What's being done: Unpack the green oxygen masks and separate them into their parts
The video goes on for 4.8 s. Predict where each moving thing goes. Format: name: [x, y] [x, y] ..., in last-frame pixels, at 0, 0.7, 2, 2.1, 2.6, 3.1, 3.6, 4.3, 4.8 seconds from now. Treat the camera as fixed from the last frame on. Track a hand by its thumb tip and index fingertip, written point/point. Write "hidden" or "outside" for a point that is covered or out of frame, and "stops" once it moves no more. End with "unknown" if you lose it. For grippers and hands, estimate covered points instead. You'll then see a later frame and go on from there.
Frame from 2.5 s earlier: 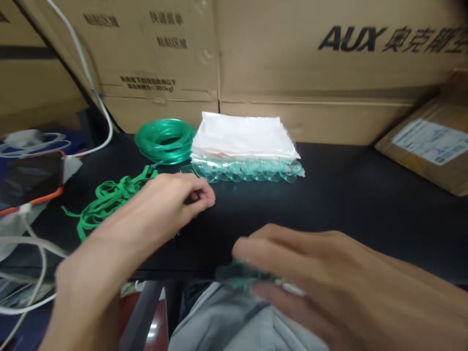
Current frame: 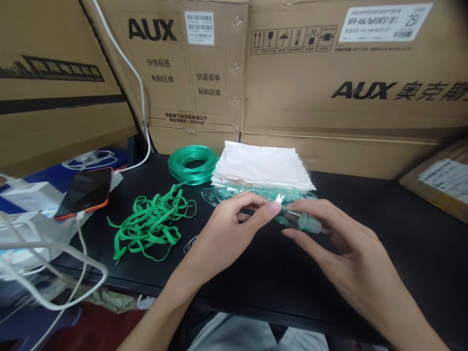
clear green oxygen mask: [300, 220] [310, 237] [299, 247] [297, 246] [299, 237] [293, 238] [290, 232] [278, 221] [279, 223]
small metal nose clip: [279, 199] [298, 220] [297, 235] [296, 231] [302, 222] [294, 228] [285, 218] [272, 210] [271, 211]
left hand: [279, 205]/[279, 215] [296, 226]/[298, 228] [297, 239]/[297, 240] [295, 233]/[293, 238] [299, 229]/[291, 231] [296, 231]/[286, 236] [282, 220]/[286, 232] [155, 207]/[148, 207] [161, 187]/[161, 194]
right hand: [289, 231]/[286, 212] [302, 226]/[298, 215] [299, 235]/[296, 234] [298, 230]/[296, 232] [298, 225]/[296, 231] [297, 227]/[295, 236] [292, 219]/[291, 200] [277, 229]/[274, 205] [276, 229]/[273, 206]

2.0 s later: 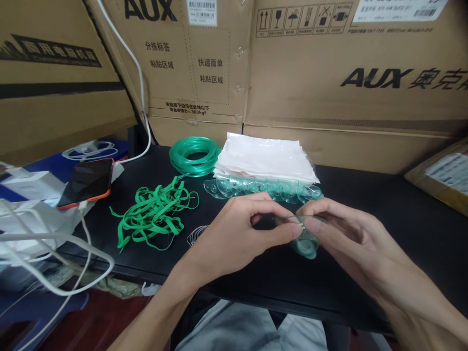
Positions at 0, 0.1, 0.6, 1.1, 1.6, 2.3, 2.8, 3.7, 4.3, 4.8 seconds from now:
clear green oxygen mask: [303, 237] [302, 237] [305, 227] [298, 229] [295, 223] [281, 213] [282, 214] [296, 228] [353, 214] [354, 201]
small metal nose clip: [301, 225] [301, 222] [308, 212] [299, 218] [289, 208] [276, 202] [275, 202] hidden hidden hidden
green elastic strap: hidden hidden hidden hidden hidden hidden [166, 181] [207, 148] [297, 233] [303, 229]
left hand: [302, 230]/[301, 231] [300, 224]/[298, 228] [305, 219]/[296, 221] [301, 221]/[291, 226] [287, 210]/[291, 223] [157, 197]/[150, 197] [162, 177]/[163, 184] [207, 162]/[204, 165] [291, 233]/[296, 240] [291, 234]/[296, 245]
right hand: [304, 226]/[300, 225] [304, 220]/[300, 223] [304, 215]/[302, 222] [303, 217]/[300, 226] [297, 210]/[296, 191] [280, 220]/[277, 197] [280, 220]/[276, 197] [307, 216]/[275, 203] [365, 202]/[326, 207] [376, 190]/[332, 183]

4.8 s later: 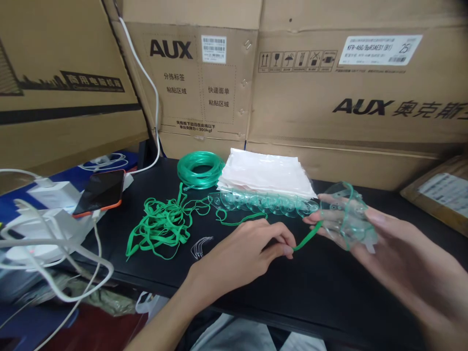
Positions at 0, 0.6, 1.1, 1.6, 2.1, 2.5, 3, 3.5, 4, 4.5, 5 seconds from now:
clear green oxygen mask: [346, 217] [327, 253] [322, 222] [313, 226] [311, 224] [310, 224] [301, 221] [300, 227] [300, 237] [301, 237] [313, 237]
green elastic strap: [301, 243] [281, 260] [266, 217] [264, 229] [262, 228] [261, 230] [262, 227] [234, 221] [252, 216] [299, 235] [260, 241]
left hand: [291, 247]/[295, 258] [304, 228]/[312, 238] [290, 218]/[291, 217] [298, 224]/[301, 229] [296, 223]/[299, 228] [301, 229]/[305, 226] [299, 227]/[301, 222] [301, 219]/[301, 241] [295, 228]/[288, 251] [296, 233]/[296, 254] [230, 202]/[231, 207]
right hand: [363, 208]/[326, 200] [346, 256]/[306, 226] [333, 212]/[307, 206] [322, 219]/[299, 208] [317, 220]/[299, 205] [314, 219]/[299, 202] [305, 228]/[301, 218] [301, 231]/[301, 232] [310, 224]/[312, 229] [327, 217]/[332, 217] [312, 246]/[306, 224]

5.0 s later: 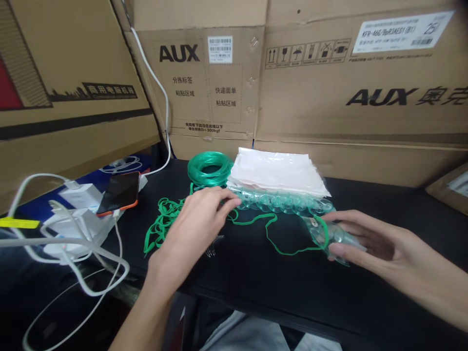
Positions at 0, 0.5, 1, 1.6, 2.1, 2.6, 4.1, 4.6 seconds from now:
clear green oxygen mask: [328, 237] [325, 240] [317, 218] [314, 219] [311, 221] [318, 217] [309, 226] [302, 218]
green elastic strap: [272, 240] [270, 241] [281, 243] [283, 241] [281, 240] [284, 237] [301, 211] [296, 213]
left hand: [240, 201]/[241, 206] [238, 214]/[240, 223] [287, 206]/[281, 209] [292, 207]/[285, 210] [289, 203]/[284, 207] [297, 206]/[287, 211] [306, 228]/[300, 217] [290, 208]/[283, 205]
right hand: [328, 246]/[320, 223] [324, 252]/[313, 223] [317, 236]/[311, 210] [315, 233]/[302, 204] [313, 235]/[302, 209] [316, 236]/[311, 212] [318, 222]/[313, 226] [316, 228]/[313, 231]

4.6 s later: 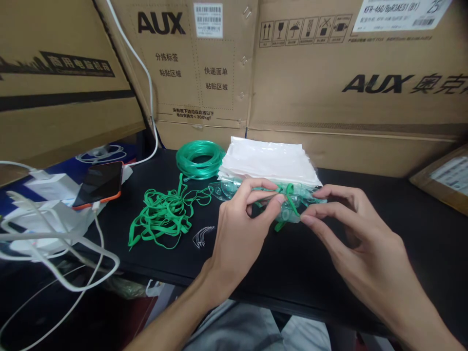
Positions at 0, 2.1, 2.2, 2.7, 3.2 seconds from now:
clear green oxygen mask: [292, 207] [321, 225] [317, 224] stops
green elastic strap: [287, 202] [285, 241] [282, 239] stops
left hand: [281, 197]/[274, 194] [270, 192]/[268, 186] [251, 168]/[251, 171] [212, 160]/[207, 158] [212, 158]/[206, 158]
right hand: [306, 217]/[303, 219] [312, 232]/[301, 210] [309, 230]/[299, 207] [306, 230]/[296, 210] [306, 232]/[296, 213]

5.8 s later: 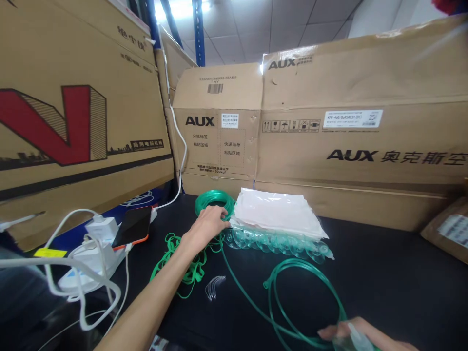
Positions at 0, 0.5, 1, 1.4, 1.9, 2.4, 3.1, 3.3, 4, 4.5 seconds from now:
clear green oxygen mask: hidden hidden [379, 332] [337, 284] [313, 276] [332, 287] [319, 299] [314, 297] [323, 287] [318, 288]
green elastic strap: hidden hidden outside outside outside outside outside outside [347, 346] [345, 346]
green oxygen tube: [296, 300] [294, 304] [290, 320] [291, 320] [301, 334] [304, 324] [282, 337] [285, 339] [284, 330] [282, 336]
left hand: [229, 222]/[226, 216] [223, 204]/[227, 201] [300, 256]/[308, 256] [276, 266]/[272, 265] [271, 274]/[263, 280] [280, 273]/[284, 269] [264, 279]/[274, 274] [268, 269]/[277, 271] [286, 267]/[293, 267] [291, 272]/[293, 270]

